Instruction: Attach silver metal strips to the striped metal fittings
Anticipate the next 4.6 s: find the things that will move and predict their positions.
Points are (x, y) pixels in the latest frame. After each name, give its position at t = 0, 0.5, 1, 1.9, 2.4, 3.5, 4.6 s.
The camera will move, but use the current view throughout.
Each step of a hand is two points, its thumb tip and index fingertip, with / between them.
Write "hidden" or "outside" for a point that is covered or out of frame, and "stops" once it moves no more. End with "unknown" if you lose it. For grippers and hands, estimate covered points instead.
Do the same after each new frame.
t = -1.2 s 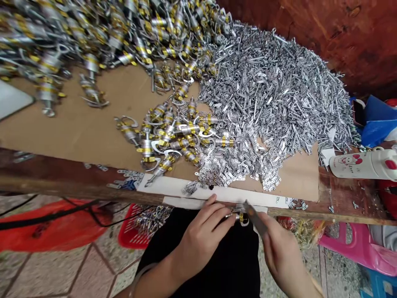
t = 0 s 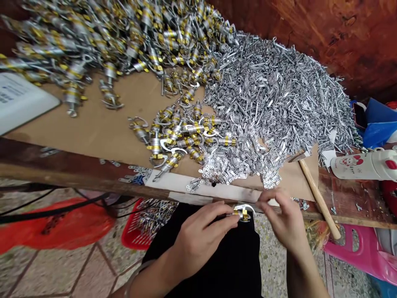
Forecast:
yellow-striped metal fitting: (242, 214) (234, 220) (233, 214) (239, 221) (238, 225) (241, 213) (240, 214)
small silver metal strip: hidden (239, 193) (235, 198) (242, 221) (238, 223) hidden hidden
left hand: (231, 221)/(240, 219) (226, 225)/(233, 224) (226, 222)/(233, 223) (229, 220)/(236, 222) (228, 223)/(235, 229) (235, 216)/(240, 208) (233, 215)/(237, 213)
right hand: (257, 198)/(257, 201) (241, 194)/(243, 194) (242, 195)/(240, 198) (250, 224)/(245, 222) (245, 227)/(239, 218) (251, 179)/(247, 181) (303, 170)/(303, 170)

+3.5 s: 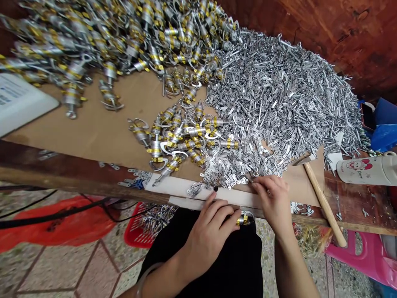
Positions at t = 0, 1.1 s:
right hand: (254, 183)/(250, 184) (308, 174)/(308, 173)

